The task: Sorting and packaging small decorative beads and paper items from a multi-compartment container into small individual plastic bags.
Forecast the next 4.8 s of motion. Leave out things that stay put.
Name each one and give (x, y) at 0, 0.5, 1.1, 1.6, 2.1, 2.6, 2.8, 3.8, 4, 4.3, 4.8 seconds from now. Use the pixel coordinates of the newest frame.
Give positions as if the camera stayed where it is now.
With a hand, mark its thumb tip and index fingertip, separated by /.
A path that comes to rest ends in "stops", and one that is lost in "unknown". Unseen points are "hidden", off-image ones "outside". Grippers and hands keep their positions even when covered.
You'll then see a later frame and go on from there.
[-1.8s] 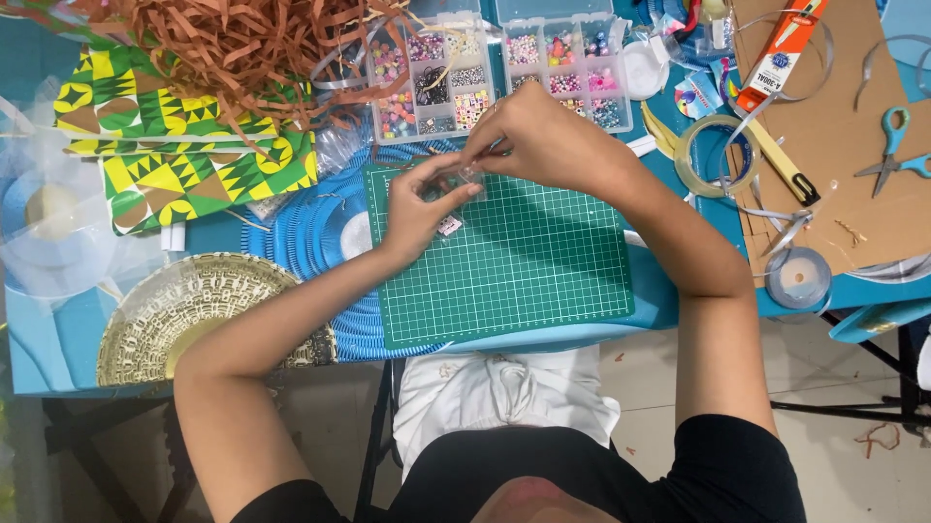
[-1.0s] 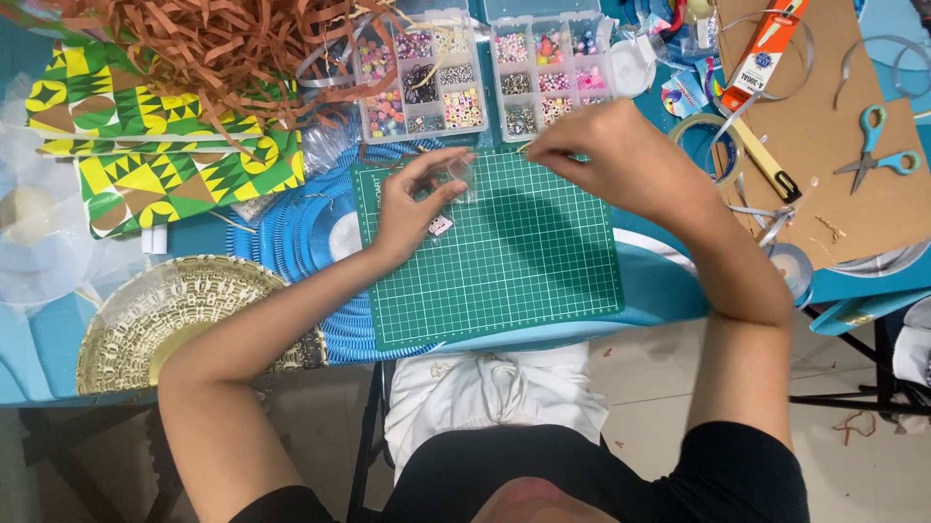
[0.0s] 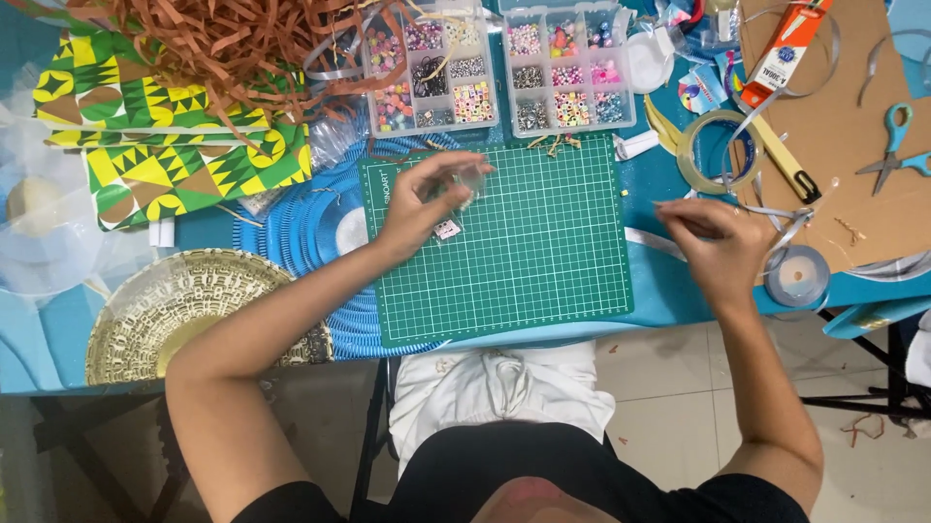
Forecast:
left hand: (470, 188)/(480, 157) (492, 221)/(487, 178) (491, 211)/(492, 173) (492, 209)/(493, 172) (492, 205)/(494, 168) (488, 201)/(486, 167) (484, 197)/(482, 162) (483, 193)/(473, 155) (483, 194)/(473, 157) (484, 193)/(475, 156) (475, 189)/(468, 150)
right hand: (659, 211)/(662, 207) (490, 192)/(484, 195) (483, 24)/(472, 27) (457, 31)/(456, 20) (480, 12)/(467, 28) (467, 14)/(459, 28) (464, 9)/(462, 15) (479, 163)/(468, 158) (479, 168)/(465, 162) (478, 172)/(466, 164) (469, 163)/(461, 157)

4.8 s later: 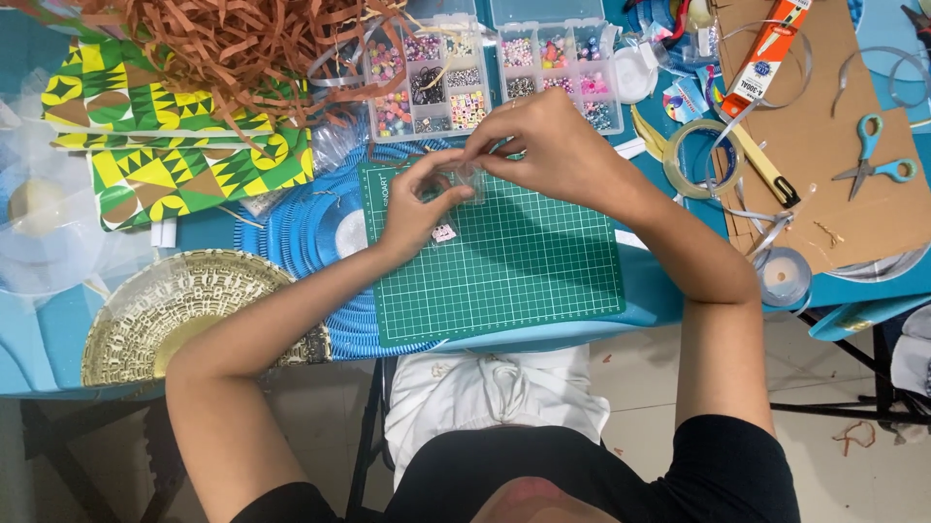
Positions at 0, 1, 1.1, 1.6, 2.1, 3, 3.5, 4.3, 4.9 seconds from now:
small clear plastic bag of green beads: (464, 180) (475, 202) (472, 200) (472, 193) (462, 183) (462, 182) (462, 188) (473, 188) (470, 193)
left hand: (474, 189)/(466, 153) (489, 218)/(498, 185) (488, 213)/(497, 183) (488, 213)/(495, 174) (477, 195)/(479, 164) (469, 188)/(466, 155) (453, 176)/(471, 158) (468, 177)/(485, 172) (469, 190)/(478, 186)
right hand: (469, 163)/(461, 157) (479, 55)/(470, 60) (477, 33)/(470, 43) (481, 27)/(479, 41) (472, 33)/(463, 40) (468, 162)/(463, 160) (468, 185)/(457, 172) (477, 170)/(481, 172) (478, 185)/(484, 183)

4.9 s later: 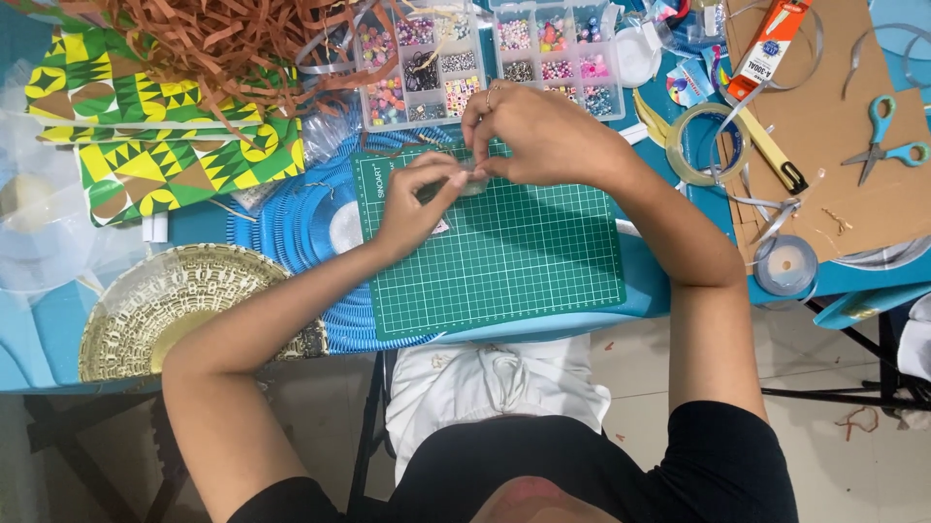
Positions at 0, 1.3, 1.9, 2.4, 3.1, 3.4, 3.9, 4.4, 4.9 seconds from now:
small clear plastic bag of yellow beads: hidden hidden (333, 121) (342, 62) (497, 215) (506, 224) (500, 236) (500, 235) (503, 229)
left hand: (467, 178)/(477, 174) (483, 308)/(480, 292) (504, 343)/(507, 323) (505, 308)/(510, 297) (504, 226)/(487, 216) (508, 234)/(495, 225) (507, 239)/(493, 235) (502, 251)/(497, 249) (498, 243)/(477, 248)
right hand: (476, 173)/(482, 171) (469, 152)/(477, 132) (359, 110)/(343, 120) (355, 74)/(368, 86) (505, 212)/(509, 212) (504, 213)/(509, 219) (497, 239)/(503, 242) (498, 242)/(501, 241) (506, 235)/(523, 245)

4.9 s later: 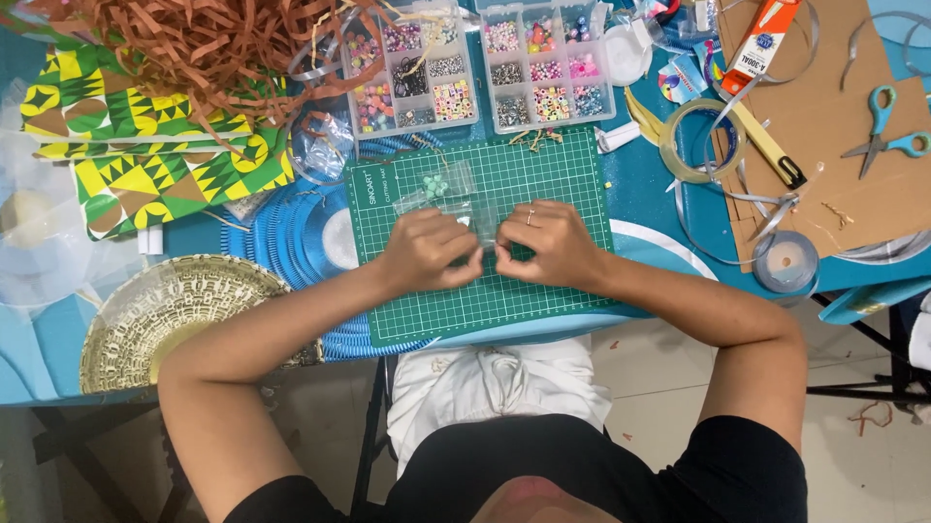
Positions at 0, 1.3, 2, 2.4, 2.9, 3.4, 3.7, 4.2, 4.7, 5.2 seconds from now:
small clear plastic bag of yellow beads: (489, 235) (490, 243) (488, 250) (491, 254) (465, 221) (438, 184) (442, 194) (449, 205) (449, 201) (448, 195)
left hand: (484, 249)/(464, 255) (496, 248)/(493, 228) (500, 268)/(494, 246) (504, 276)/(501, 245) (490, 242)/(482, 203) (457, 191)/(443, 159) (465, 208)/(456, 171) (478, 222)/(469, 185) (477, 216)/(471, 181) (473, 210)/(467, 177)
right hand: (492, 241)/(509, 251) (496, 238)/(502, 242) (493, 170)/(488, 182) (359, 87)/(367, 85) (373, 78)/(357, 75) (446, 169)/(440, 157) (412, 124)/(423, 122) (369, 71)/(369, 79) (362, 84)/(378, 106) (372, 92)/(382, 101)

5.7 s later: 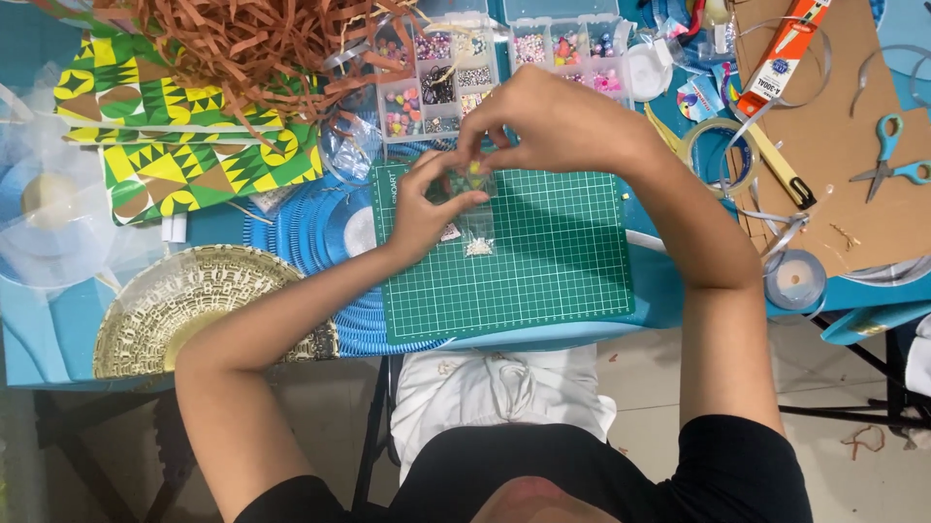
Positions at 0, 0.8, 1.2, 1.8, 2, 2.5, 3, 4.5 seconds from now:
small clear plastic bag of yellow beads: (468, 183) (471, 189) (467, 178) (471, 194) (477, 202) (469, 181) (470, 184) (471, 191)
left hand: (487, 195)/(474, 162) (495, 204)/(486, 167) (481, 183)/(475, 153) (493, 212)/(484, 175) (499, 221)/(491, 181) (463, 173)/(473, 146) (473, 190)/(484, 164) (487, 205)/(490, 173)
right hand: (477, 176)/(471, 165) (410, 66)/(414, 86) (458, 120)/(453, 117) (409, 118)/(398, 114) (392, 123)/(392, 130) (440, 129)/(436, 123) (460, 139)/(455, 139) (427, 89)/(413, 107)

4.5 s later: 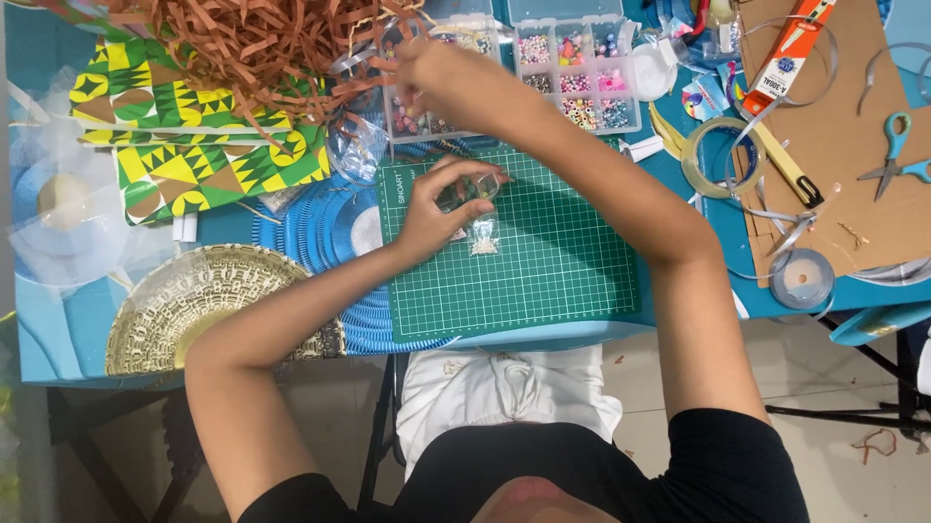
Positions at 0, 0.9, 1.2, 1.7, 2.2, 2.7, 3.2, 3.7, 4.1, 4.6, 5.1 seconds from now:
small clear plastic bag of yellow beads: (476, 189) (477, 185) (483, 184) (483, 192) (483, 190) (481, 190) (481, 192) (490, 196) (492, 201) (498, 213) (533, 212)
left hand: (491, 203)/(494, 172) (462, 176)/(482, 157) (481, 179)/(502, 174) (480, 189)/(499, 201) (493, 198)/(505, 194) (495, 191)/(509, 192) (502, 208)/(505, 192) (490, 197)/(493, 190) (484, 184)/(498, 188) (487, 199)/(494, 209) (438, 159)/(449, 144)
right hand: (432, 89)/(418, 107) (485, 172)/(476, 166) (482, 158)/(480, 154) (485, 161)/(485, 157) (482, 166)/(485, 164) (481, 178)/(485, 173) (483, 168)/(488, 167) (495, 176)/(498, 177) (494, 184)/(504, 187) (501, 197)/(510, 200) (543, 187)/(566, 193)

